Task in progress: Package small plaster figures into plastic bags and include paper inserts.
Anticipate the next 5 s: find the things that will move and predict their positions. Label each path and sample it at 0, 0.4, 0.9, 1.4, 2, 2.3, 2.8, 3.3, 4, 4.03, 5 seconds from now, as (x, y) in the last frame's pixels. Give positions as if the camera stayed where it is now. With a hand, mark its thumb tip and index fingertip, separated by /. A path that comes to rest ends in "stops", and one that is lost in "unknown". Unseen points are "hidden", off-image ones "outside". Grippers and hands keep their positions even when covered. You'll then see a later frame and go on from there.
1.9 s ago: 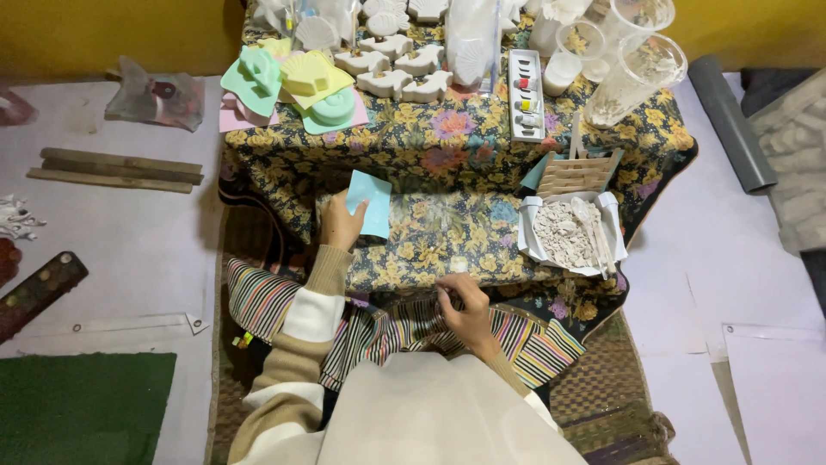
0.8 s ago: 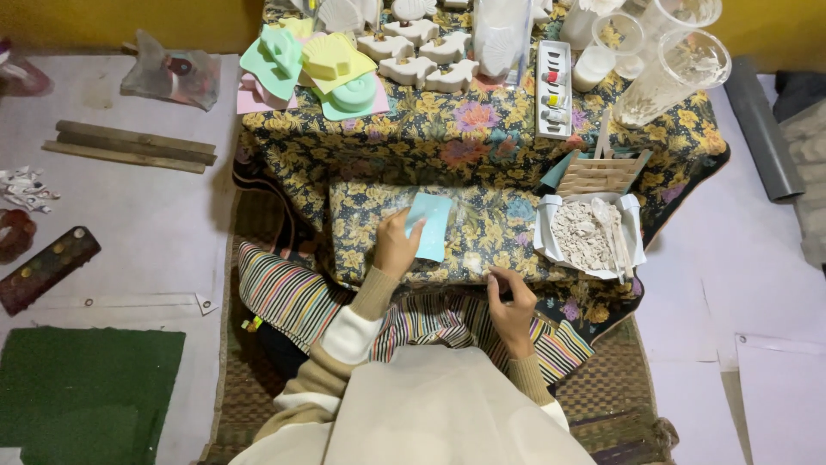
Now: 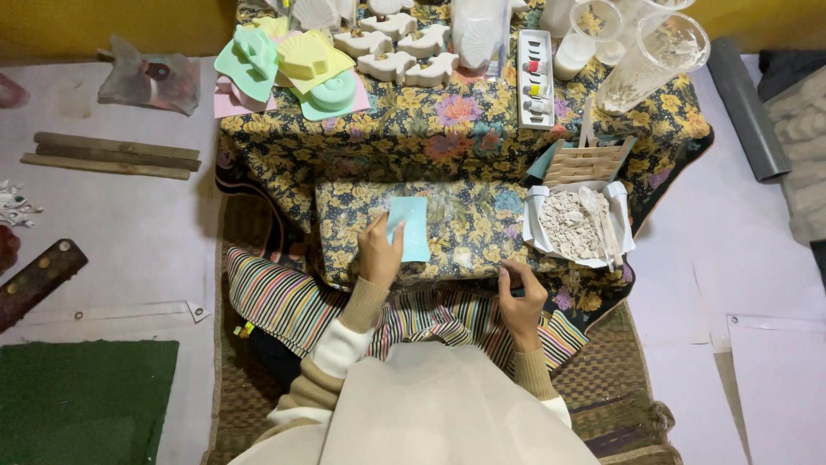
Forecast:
light blue square card: (408, 229) (438, 231) (479, 252) (533, 259) (516, 252) (486, 239) (499, 235) (500, 232) (479, 205) (477, 205) (465, 203)
left hand: (403, 225)/(395, 216) (428, 227)/(420, 215) (481, 250)/(459, 229) (389, 232)/(379, 214) (327, 224)/(325, 225) stops
right hand: (503, 267)/(500, 260) (499, 265)/(496, 258) (484, 272)/(504, 236) (528, 278)/(541, 246) (510, 270)/(522, 238) (482, 254)/(493, 223) (492, 253)/(501, 221) (493, 250)/(499, 217) (482, 221)/(477, 193) (480, 221)/(476, 192) (474, 217)/(465, 190)

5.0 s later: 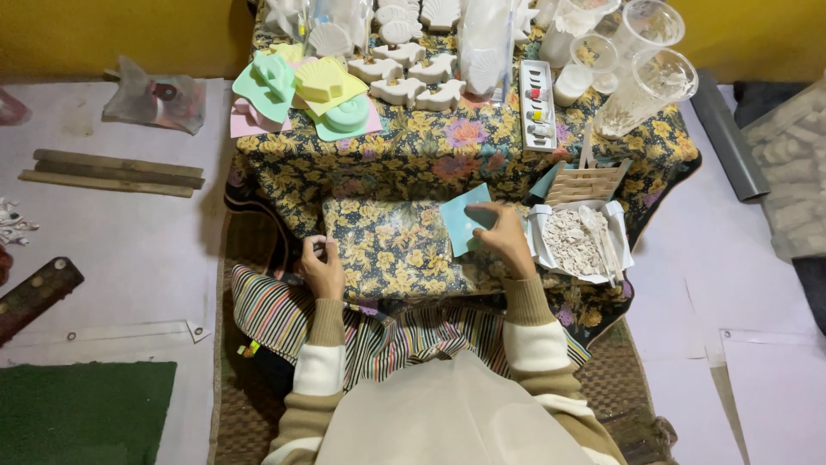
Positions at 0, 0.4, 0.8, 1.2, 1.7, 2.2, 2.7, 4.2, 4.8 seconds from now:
light blue square card: (467, 218) (474, 218) (493, 269) (476, 267) (470, 255) (473, 269) (472, 266) (460, 261) (455, 250)
right hand: (476, 233)/(466, 207) (480, 234)/(471, 205) (482, 281)/(500, 253) (456, 283)/(487, 260) (456, 265)/(482, 247) (474, 304)/(482, 269) (478, 288)/(473, 281) (457, 282)/(452, 265) (456, 270)/(450, 251)

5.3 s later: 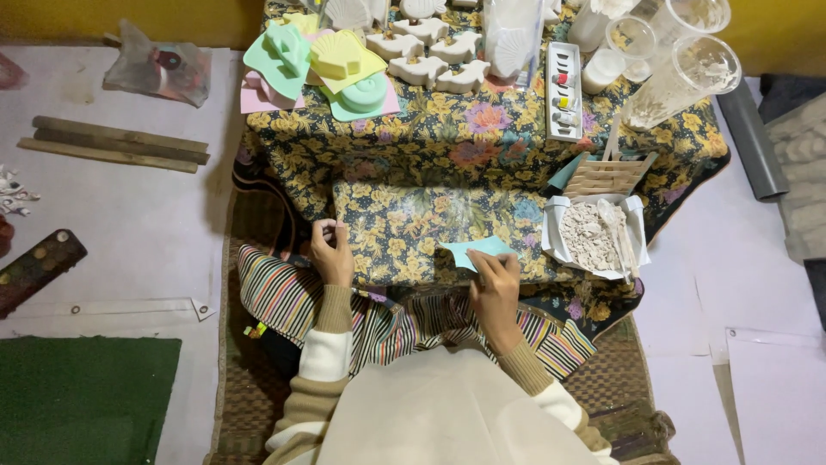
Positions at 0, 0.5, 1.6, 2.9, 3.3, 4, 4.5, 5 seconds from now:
light blue square card: (478, 252) (477, 233) (414, 255) (424, 263) (423, 264) (430, 203) (439, 184) (444, 187)
light blue square card: (565, 173) (565, 173) (570, 158) (467, 249) (468, 260) (493, 235) (478, 214) (472, 207)
left hand: (340, 224)/(337, 226) (339, 226)/(329, 225) (417, 259)/(399, 239) (420, 268)/(387, 244) (418, 266)/(389, 244) (422, 206)/(414, 188) (429, 182)/(433, 165) (434, 181)/(441, 167)
right hand: (473, 272)/(468, 253) (478, 250)/(474, 236) (555, 165)/(564, 172) (475, 253)/(482, 239) (474, 260)/(488, 236) (486, 243)/(507, 230) (471, 226)/(481, 219) (467, 217)/(474, 215)

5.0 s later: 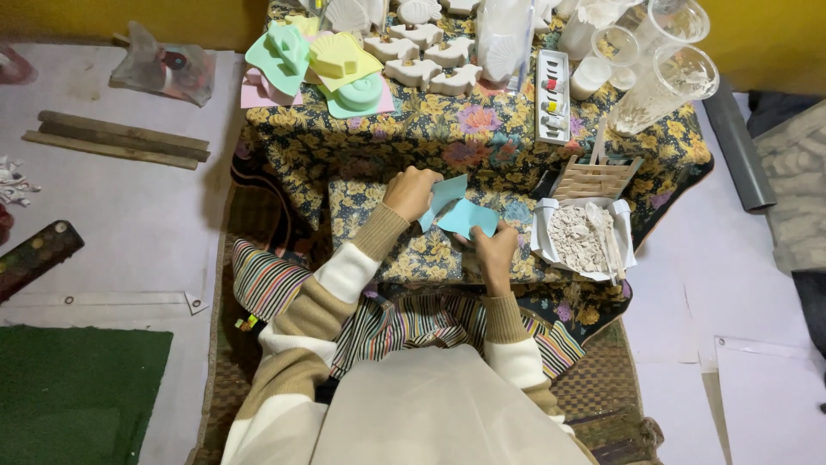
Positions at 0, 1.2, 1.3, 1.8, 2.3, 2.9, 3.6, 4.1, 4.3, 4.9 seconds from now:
light blue square card: (441, 199) (442, 203) (426, 204) (424, 202) (419, 197) (407, 195) (388, 228) (384, 236) (381, 237) (382, 228)
light blue square card: (469, 220) (571, 238) (524, 237) (467, 234) (466, 217) (465, 194) (431, 183) (433, 197) stops
left hand: (432, 193)/(440, 179) (435, 203)/(430, 184) (418, 205)/(414, 187) (412, 201)/(419, 188) (406, 193)/(414, 181) (398, 197)/(399, 182) (376, 234)/(364, 222) (375, 240)/(360, 228) (371, 242)/(356, 231) (370, 235)/(357, 221)
right hand: (464, 229)/(470, 227) (576, 252)/(583, 239) (531, 247)/(541, 232) (459, 245)/(476, 232) (461, 229)/(469, 226) (472, 191)/(480, 180) (443, 176)/(435, 178) (450, 192)/(451, 202) stops

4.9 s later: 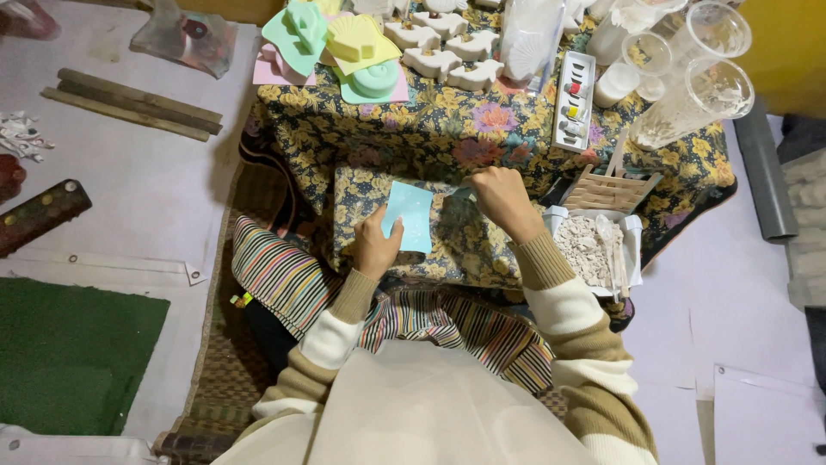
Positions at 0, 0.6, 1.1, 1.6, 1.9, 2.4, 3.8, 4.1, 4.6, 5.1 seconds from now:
light blue square card: (408, 216) (425, 194) (429, 194) (438, 203) (438, 206) (440, 208) (585, 241) (575, 237) (460, 211) (445, 201)
light blue square card: (463, 196) (488, 199) (489, 210) (490, 210) (490, 209) (486, 210) (622, 257) (606, 256) (527, 242) (480, 222)
left hand: (396, 222)/(384, 207) (413, 195)/(408, 180) (416, 194)/(416, 181) (426, 201)/(427, 189) (429, 208)/(427, 195) (426, 209)/(424, 196) (578, 240)/(574, 226) (566, 236)/(561, 220) (455, 215)/(444, 199) (431, 197)/(428, 185)
right hand: (483, 190)/(479, 196) (498, 202)/(494, 192) (481, 215)/(498, 204) (486, 211)/(496, 198) (484, 209)/(495, 196) (482, 212)/(493, 200) (639, 267)/(629, 256) (628, 274)/(613, 256) (531, 244)/(548, 222) (481, 227)/(494, 211)

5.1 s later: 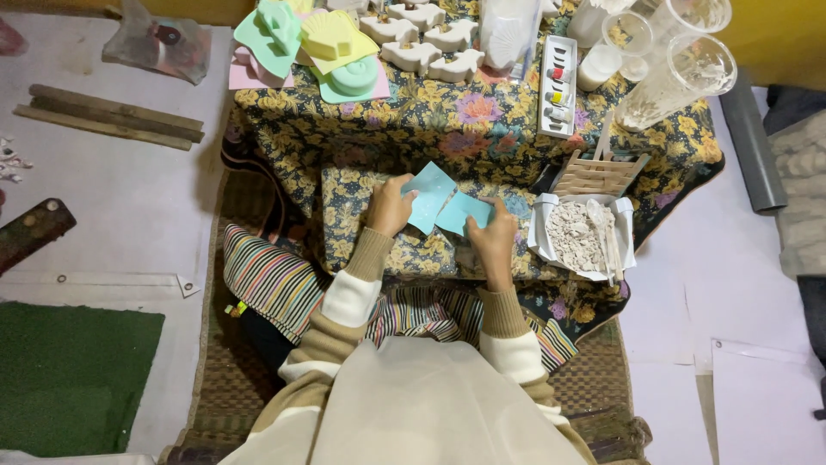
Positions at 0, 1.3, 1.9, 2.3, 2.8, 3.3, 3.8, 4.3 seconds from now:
light blue square card: (429, 196) (535, 229) (374, 207) (400, 229) (406, 220) (403, 221) (410, 223) (540, 215)
light blue square card: (465, 216) (611, 242) (544, 245) (494, 248) (479, 231) (485, 235) (462, 223) (612, 231)
left hand: (413, 194)/(410, 181) (527, 228)/(514, 204) (366, 213)/(350, 205) (390, 225)/(380, 216) (401, 220)/(388, 208) (398, 224)/(379, 210) (407, 223)/(395, 211) (532, 211)/(520, 194)
right hand: (467, 221)/(478, 204) (627, 264)/(617, 234) (556, 250)/(566, 243) (506, 249)/(515, 242) (490, 236)/(499, 226) (498, 237)/(510, 228) (475, 225)/(486, 212) (623, 243)/(617, 232)

